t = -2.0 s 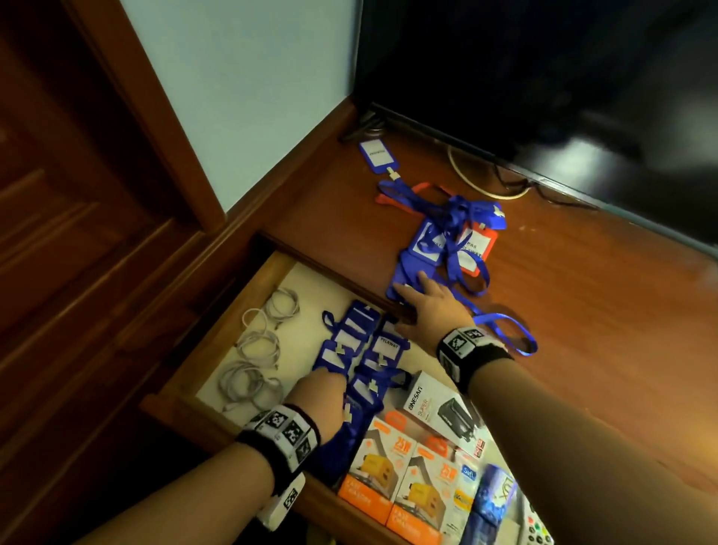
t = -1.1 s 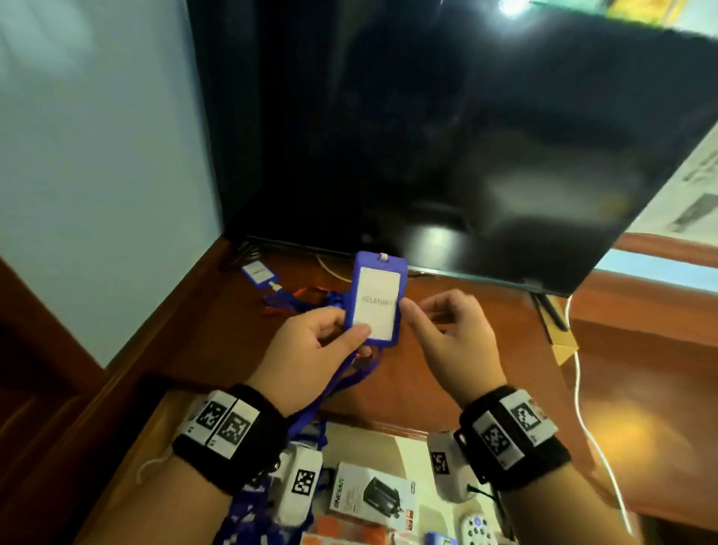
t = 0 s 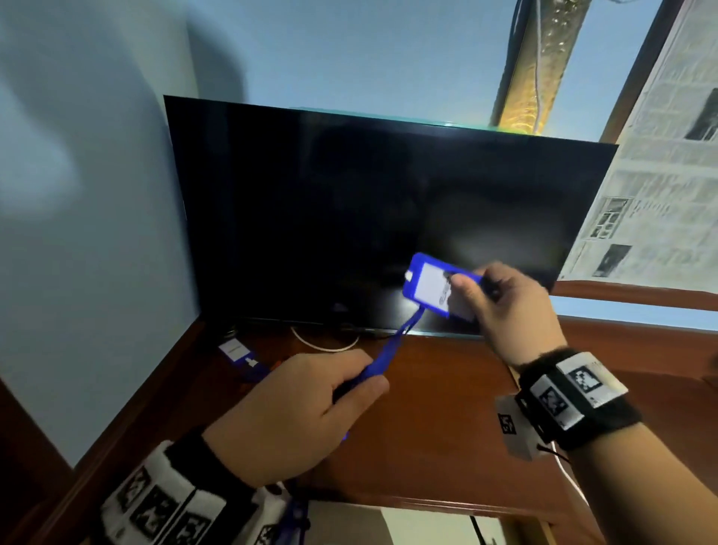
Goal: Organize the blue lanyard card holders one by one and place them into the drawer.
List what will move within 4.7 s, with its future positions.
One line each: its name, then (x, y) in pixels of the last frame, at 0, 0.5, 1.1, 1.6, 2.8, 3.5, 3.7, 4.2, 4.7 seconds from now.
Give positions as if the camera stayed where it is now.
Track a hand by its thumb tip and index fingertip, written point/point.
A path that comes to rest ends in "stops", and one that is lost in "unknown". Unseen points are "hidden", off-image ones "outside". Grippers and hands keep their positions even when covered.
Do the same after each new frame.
blue lanyard card holder: (441, 288) (391, 307) (322, 447) (303, 427) outside outside outside outside outside
red lanyard card holder: (327, 395) (327, 395) (327, 395) (327, 395) (327, 395) (327, 395) (326, 397) (331, 401) (359, 385)
left hand: (390, 384)/(382, 397) (344, 323)/(327, 345) (334, 329)/(308, 344) (302, 408)/(295, 427) outside outside/(221, 542) outside/(223, 538) outside/(220, 537) outside/(204, 537)
right hand: (457, 277)/(471, 297) (428, 293)/(416, 307) (359, 408)/(347, 419) (336, 401)/(328, 415) outside (329, 418)/(336, 399) (333, 404)/(337, 387) (335, 405)/(338, 404) (372, 378)/(373, 367)

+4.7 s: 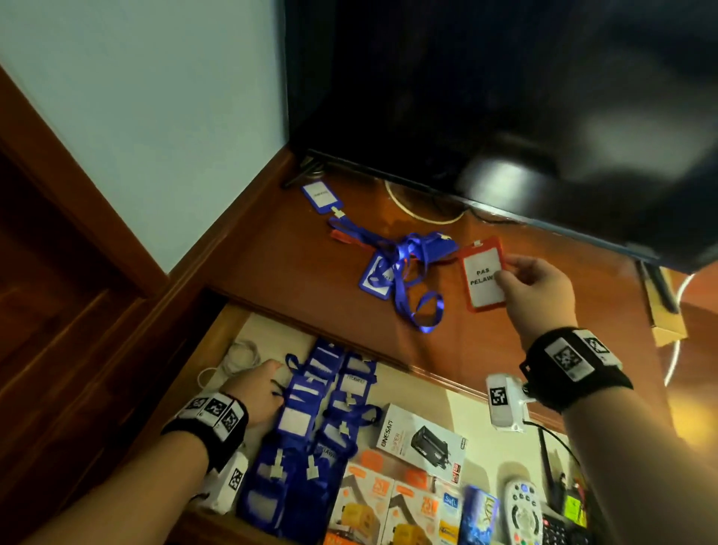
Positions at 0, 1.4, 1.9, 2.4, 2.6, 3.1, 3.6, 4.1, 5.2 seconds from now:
red lanyard card holder: (484, 275) outside (493, 425) (493, 321) (432, 353) (379, 386) (344, 422) (337, 425) (347, 428)
blue lanyard card holder: (379, 274) (379, 274) (379, 274) (379, 274) (379, 274) (379, 274) (379, 274) (382, 298) (443, 340)
left hand: (282, 393)/(281, 366) (531, 209)/(508, 254) (495, 294)/(472, 289) (444, 310)/(433, 325) (412, 323)/(398, 340) (364, 367)/(348, 363) (344, 406)/(338, 392) (334, 404)/(332, 381) (353, 337)/(352, 345)
right hand: (499, 271)/(503, 257) (713, 219)/(676, 203) (472, 370)/(476, 366) (494, 307)/(504, 324) (434, 343)/(452, 359) (387, 378)/(399, 386) (406, 345)/(407, 345) (363, 348)/(371, 300) (450, 412)/(443, 389)

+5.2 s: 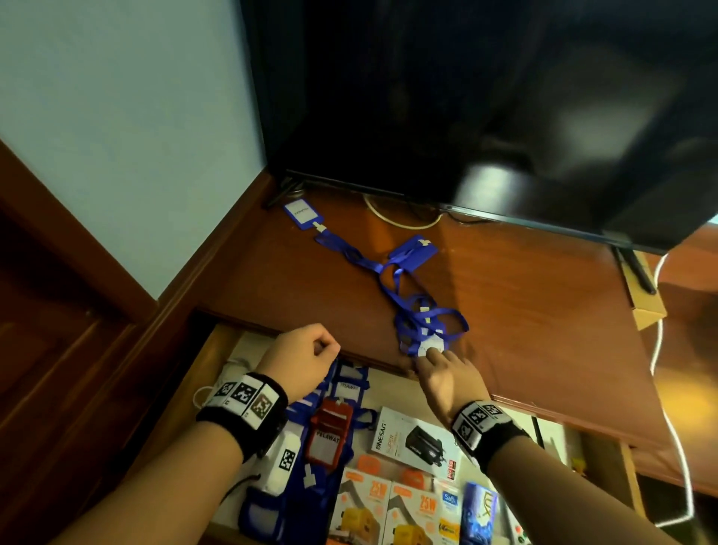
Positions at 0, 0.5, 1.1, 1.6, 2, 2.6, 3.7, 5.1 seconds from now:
blue lanyard card holder: (427, 339) (456, 336) (502, 294) (689, 80) (572, 215) outside (416, 280) (313, 378)
left hand: (336, 342)/(335, 350) (396, 341)/(394, 341) (453, 338)/(442, 267) (525, 179)/(523, 207) outside/(678, 81) (524, 194)/(473, 244) (410, 210)/(392, 220) (311, 350)/(310, 356)
right hand: (438, 408)/(430, 386) (444, 385)/(443, 355) (525, 292)/(518, 282) outside (571, 194)/(596, 202) outside (447, 298)/(448, 296) (402, 390)/(401, 373)

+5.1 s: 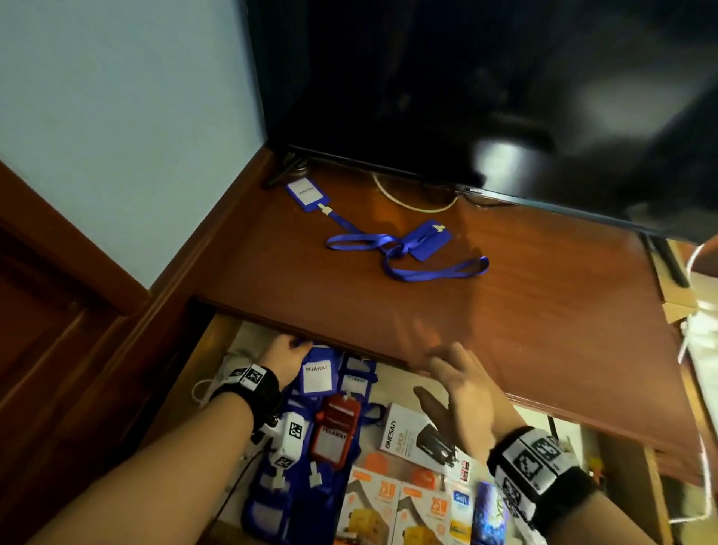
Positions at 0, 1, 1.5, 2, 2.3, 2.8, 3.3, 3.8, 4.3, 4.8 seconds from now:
blue lanyard card holder: (425, 239) (424, 290) (410, 345) (434, 343) (475, 351) (566, 297) (583, 213) (427, 376) (518, 275) (462, 284)
left hand: (316, 342)/(315, 349) (306, 365)/(301, 362) (331, 402)/(327, 398) (423, 366)/(424, 319) (387, 264)/(396, 278) (343, 50)/(362, 81) (448, 371)/(545, 317) (465, 194)/(406, 227) (438, 341)/(414, 374) (386, 336)/(377, 357)
right hand: (416, 392)/(416, 373) (411, 348)/(423, 322) (428, 386)/(424, 370) (464, 325)/(455, 317) (482, 348)/(494, 299) (572, 296)/(604, 295) (656, 206)/(668, 181) (448, 356)/(475, 352) (527, 287)/(563, 302) (511, 324)/(548, 336)

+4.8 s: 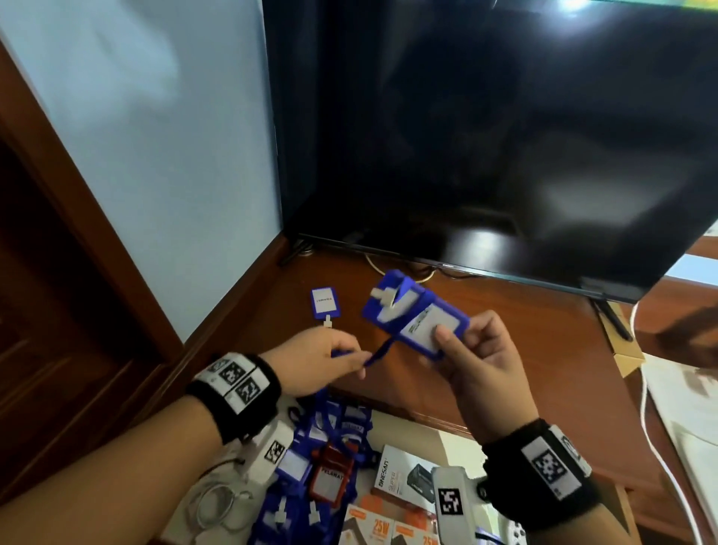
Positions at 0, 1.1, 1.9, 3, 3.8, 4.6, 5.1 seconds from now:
blue lanyard card holder: (415, 315) (301, 388) (320, 374) (269, 445) (265, 526) (273, 522) (273, 522)
blue lanyard card holder: (324, 302) (324, 302) (324, 302) (324, 302) (332, 316) (379, 382) (398, 330)
left hand: (370, 357)/(364, 374) (271, 428)/(302, 363) (317, 390)/(322, 394) (274, 447)/(283, 440) (271, 510)/(258, 495) (257, 541)/(252, 508) (391, 383)/(392, 336)
right hand: (441, 334)/(465, 341) (323, 396)/(341, 394) (345, 381)/(361, 379) (286, 448)/(310, 460) (329, 361)/(333, 344) (398, 369)/(396, 356) (401, 323)/(392, 319)

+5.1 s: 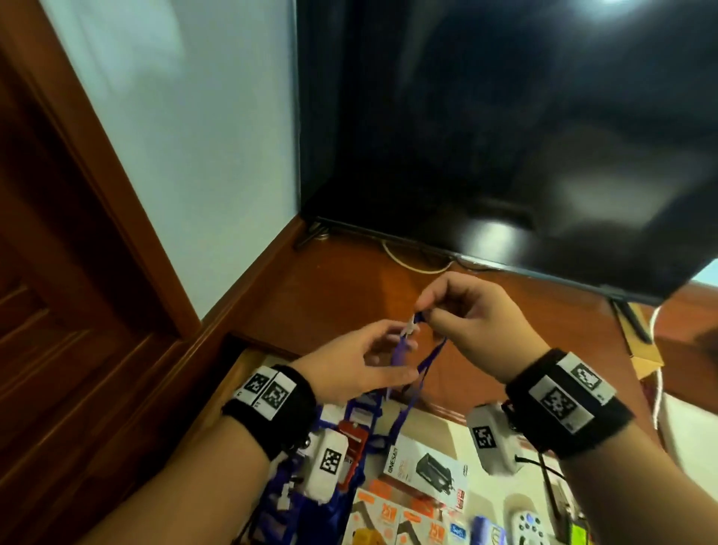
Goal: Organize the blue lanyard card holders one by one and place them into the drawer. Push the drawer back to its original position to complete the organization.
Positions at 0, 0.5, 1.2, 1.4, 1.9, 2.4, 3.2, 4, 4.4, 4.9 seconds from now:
blue lanyard card holder: (422, 320) (428, 309) (557, 240) (452, 376) (420, 402) (395, 375) (327, 518) (333, 518) stops
wooden drawer: (404, 478) (404, 478) (404, 478) (404, 478) (404, 478) (404, 478) (404, 478) (404, 508) (403, 499) (411, 442)
left hand: (418, 374)/(417, 326) (431, 275)/(433, 294) (504, 320)/(501, 349) (467, 257)/(441, 272) (438, 324)/(411, 341) (379, 366)/(380, 388) (330, 492)/(308, 494) outside/(299, 523) outside/(281, 532) (311, 452)/(314, 420)
right hand: (429, 314)/(421, 310) (428, 334)/(437, 336) (556, 260)/(582, 271) (475, 366)/(473, 357) (439, 396)/(458, 396) (408, 392)/(419, 399) (399, 493)/(399, 482) outside outside (501, 536)/(509, 502)

